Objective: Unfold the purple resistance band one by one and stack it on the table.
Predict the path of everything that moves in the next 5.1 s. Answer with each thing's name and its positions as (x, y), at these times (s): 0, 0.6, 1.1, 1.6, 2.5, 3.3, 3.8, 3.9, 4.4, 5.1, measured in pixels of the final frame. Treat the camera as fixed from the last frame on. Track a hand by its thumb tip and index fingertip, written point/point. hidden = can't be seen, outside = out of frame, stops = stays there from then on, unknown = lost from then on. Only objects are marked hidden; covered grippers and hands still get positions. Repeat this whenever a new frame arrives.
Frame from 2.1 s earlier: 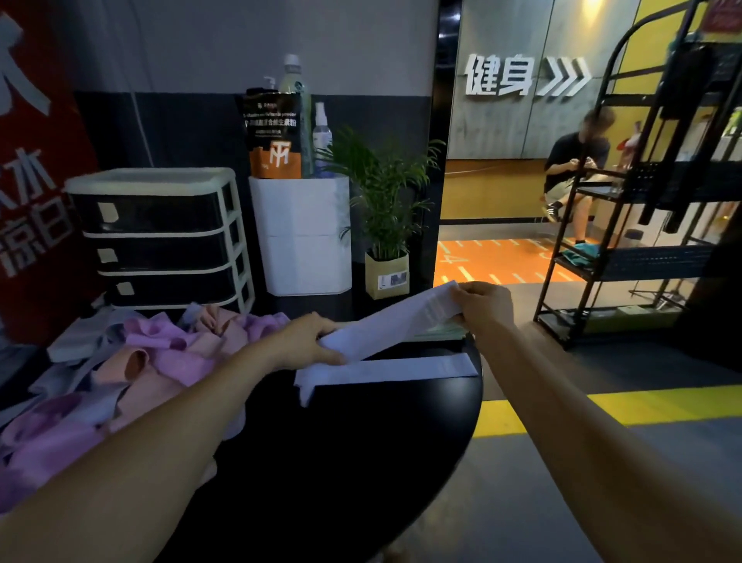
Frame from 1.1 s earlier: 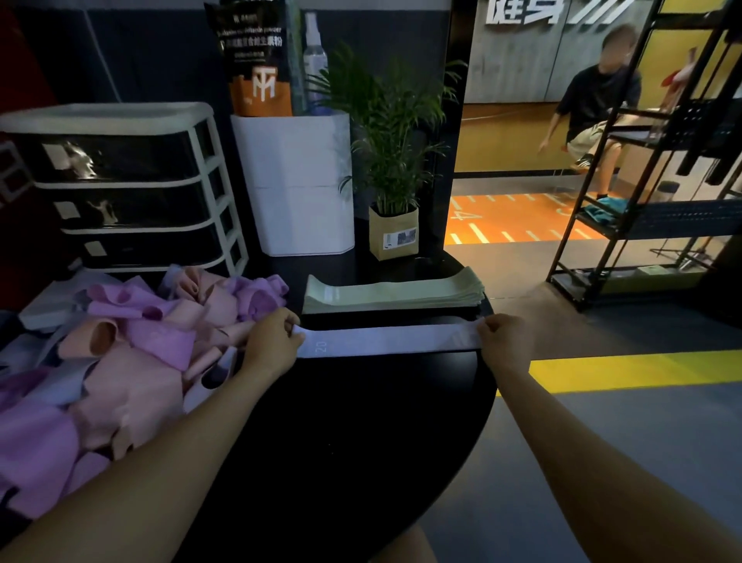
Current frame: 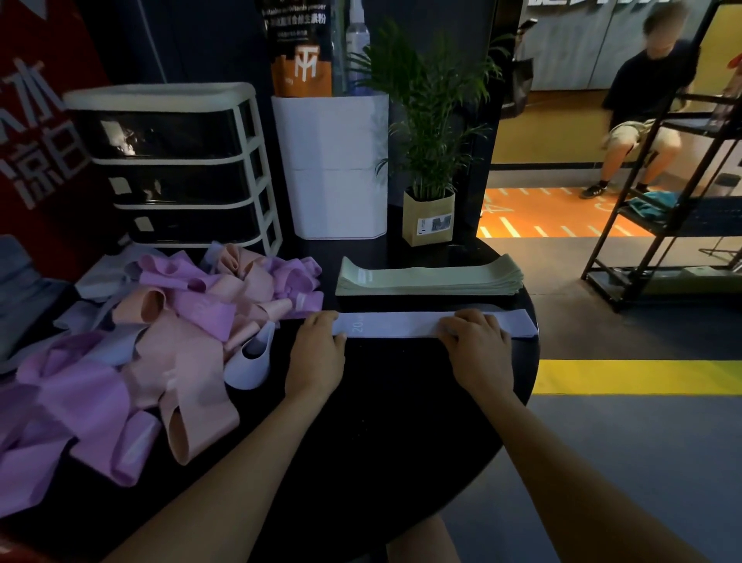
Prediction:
lavender resistance band: (423, 324) (359, 348) stops
lavender resistance band: (249, 360) (249, 360) (268, 353) (255, 271) (246, 293) (245, 302) (245, 319) (252, 318) (281, 289) (349, 239)
left hand: (339, 329)/(334, 310) (304, 316)/(317, 298) (206, 353)/(221, 352) (172, 281)/(202, 291) (148, 199)/(168, 219) (211, 214)/(225, 220) (224, 242)/(194, 248) (229, 240)/(210, 243) (281, 266)/(272, 277) (315, 136)/(316, 121)
right hand: (446, 326)/(441, 326) (361, 333)/(360, 313) (271, 342)/(257, 331) (251, 237)/(244, 241) (231, 184)/(237, 198) (205, 202)/(200, 208) (246, 238)/(261, 249) (254, 235)/(261, 242) (316, 185)/(313, 190) (369, 297)/(377, 293)

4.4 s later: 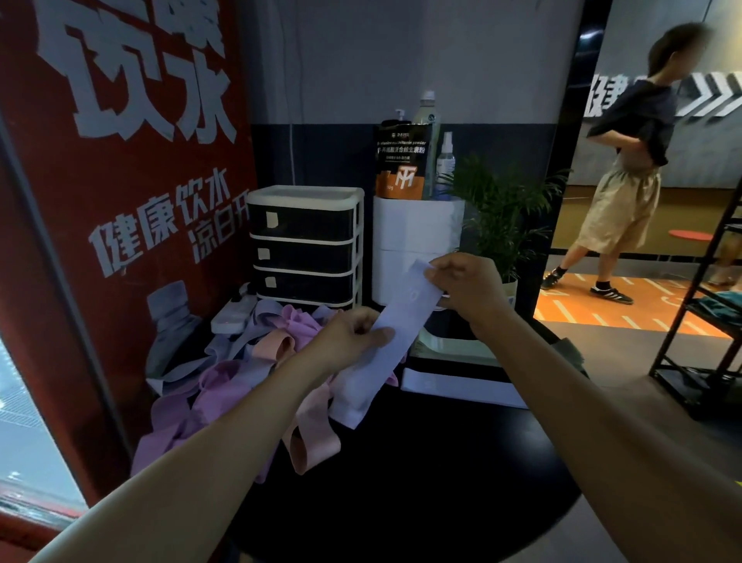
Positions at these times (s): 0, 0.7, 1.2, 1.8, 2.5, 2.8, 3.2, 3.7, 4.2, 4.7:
lavender resistance band: (386, 345) (446, 313) (474, 357) (492, 390) (492, 391) (490, 391) (492, 391) (493, 391) (505, 395) (505, 395)
left hand: (397, 328)/(384, 335) (432, 242)/(434, 233) (406, 315)/(403, 309) (407, 369)/(404, 375) (412, 378)/(405, 376) (425, 384)/(410, 369) (422, 385)/(407, 370) (422, 389)/(412, 377) (409, 377)/(409, 366) (274, 368)/(279, 358)
right hand: (427, 273)/(427, 277) (454, 360)/(460, 357) (568, 390)/(570, 398) (588, 389)/(586, 382) (504, 395)/(502, 381) (502, 393)/(496, 387) (503, 394)/(496, 390) (503, 395)/(497, 395) (470, 397)/(463, 382) (325, 368)/(318, 352)

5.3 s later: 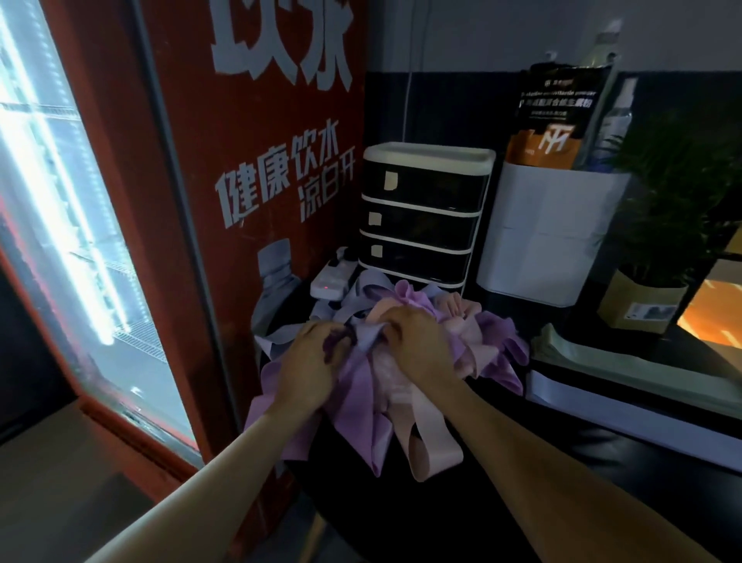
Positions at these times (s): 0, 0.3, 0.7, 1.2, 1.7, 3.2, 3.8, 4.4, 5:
lavender resistance band: (366, 334) (411, 288) (453, 266) (480, 267) (522, 252) (587, 340) (652, 357) (638, 405) (623, 420)
left hand: (343, 342)/(346, 332) (368, 339)/(370, 324) (440, 304)/(424, 279) (435, 246)/(445, 257) (477, 198)/(485, 218) (675, 238)/(679, 225) (630, 400)/(622, 389) (560, 368)/(551, 346) (555, 391)/(542, 363)
right hand: (396, 324)/(382, 326) (456, 262)/(444, 262) (515, 230)/(500, 230) (573, 211)/(564, 214) (630, 200)/(607, 214) (685, 222)/(680, 226) outside outside outside

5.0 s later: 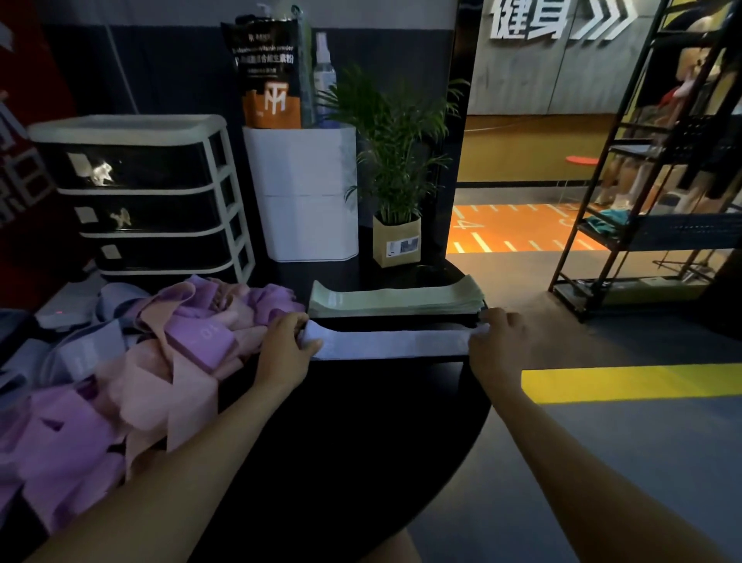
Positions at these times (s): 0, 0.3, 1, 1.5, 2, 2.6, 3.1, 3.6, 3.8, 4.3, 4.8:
lavender resistance band: (90, 348) (90, 348) (90, 348) (90, 348) (90, 348) (81, 352) (90, 320) (136, 245) (183, 241) (207, 248) (305, 251)
left hand: (318, 342)/(306, 320) (308, 358)/(300, 324) (297, 356)/(301, 334) (298, 357)/(303, 335) (250, 333)/(261, 311) (41, 375)/(25, 345) (59, 356)/(44, 324) (147, 263)/(141, 231) (177, 252)/(170, 251) (213, 225)/(209, 237) (304, 160)/(302, 173)
right hand: (483, 339)/(484, 324) (399, 350)/(398, 336) (395, 350)/(387, 340) (394, 356)/(387, 342) (302, 326)/(294, 315) (98, 339)/(92, 313) (116, 284)/(99, 285) (149, 195)/(133, 198) (211, 186)/(202, 185) (277, 152)/(271, 147) (310, 113)/(312, 106)

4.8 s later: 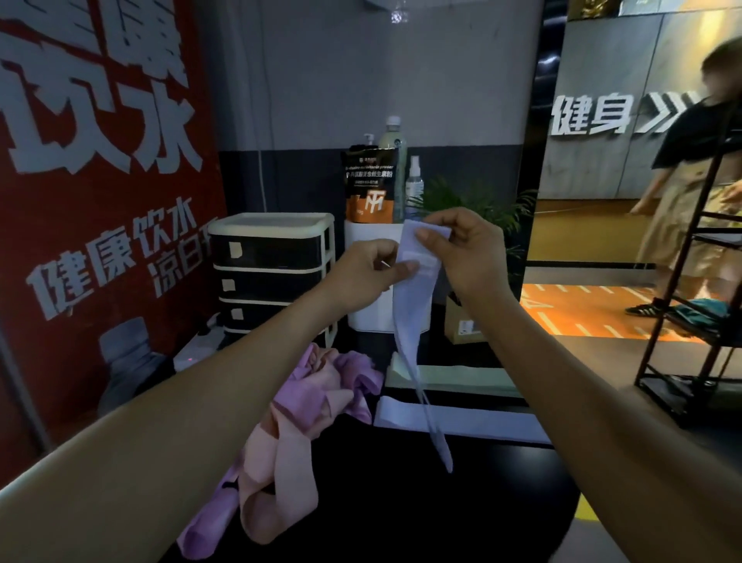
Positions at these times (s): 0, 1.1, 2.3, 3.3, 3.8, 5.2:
lavender resistance band: (410, 331) (472, 392) (476, 417) (466, 419) (383, 410) (383, 410)
left hand: (416, 261)/(413, 270) (384, 380)/(381, 381) (391, 402)/(384, 399) (385, 421)/(387, 401) (352, 390)/(357, 380) (215, 335)/(204, 318)
right hand: (424, 229)/(425, 224) (558, 371)/(560, 378) (461, 425)/(459, 408) (463, 425)/(456, 413) (405, 398)/(396, 385) (250, 298)/(245, 297)

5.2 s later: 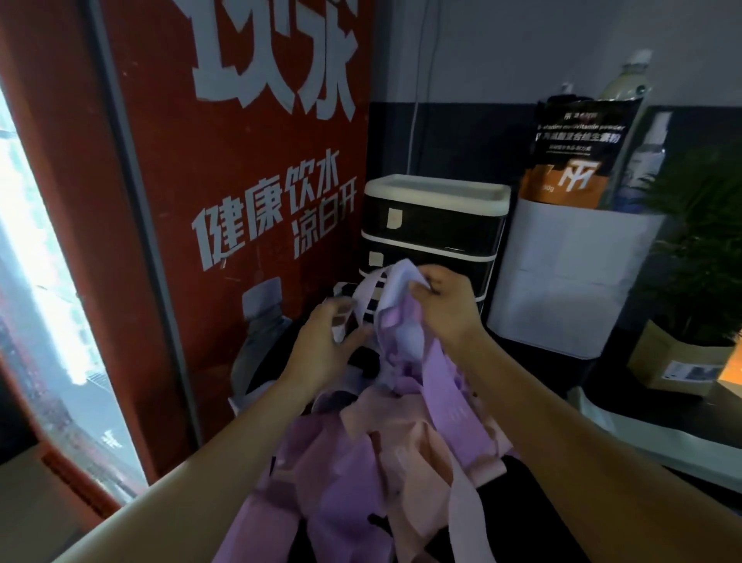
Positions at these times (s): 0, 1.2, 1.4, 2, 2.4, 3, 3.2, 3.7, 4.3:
lavender resistance band: (392, 293) (509, 342) (547, 358) (537, 365) (535, 380) (617, 330) (624, 400) (657, 446) (728, 459)
left hand: (370, 323)/(356, 297) (400, 360)/(421, 338) (466, 342)/(470, 326) (468, 328)/(464, 316) (506, 304)/(513, 304) (589, 243)/(582, 229) (633, 227)/(639, 228) (690, 303)/(684, 279) outside
right hand: (415, 284)/(406, 280) (529, 280)/(535, 307) (533, 291)/(568, 330) (584, 325)/(591, 348) (549, 322)/(555, 324) (650, 258)/(665, 276) (678, 244)/(663, 249) (707, 277)/(694, 275) outside

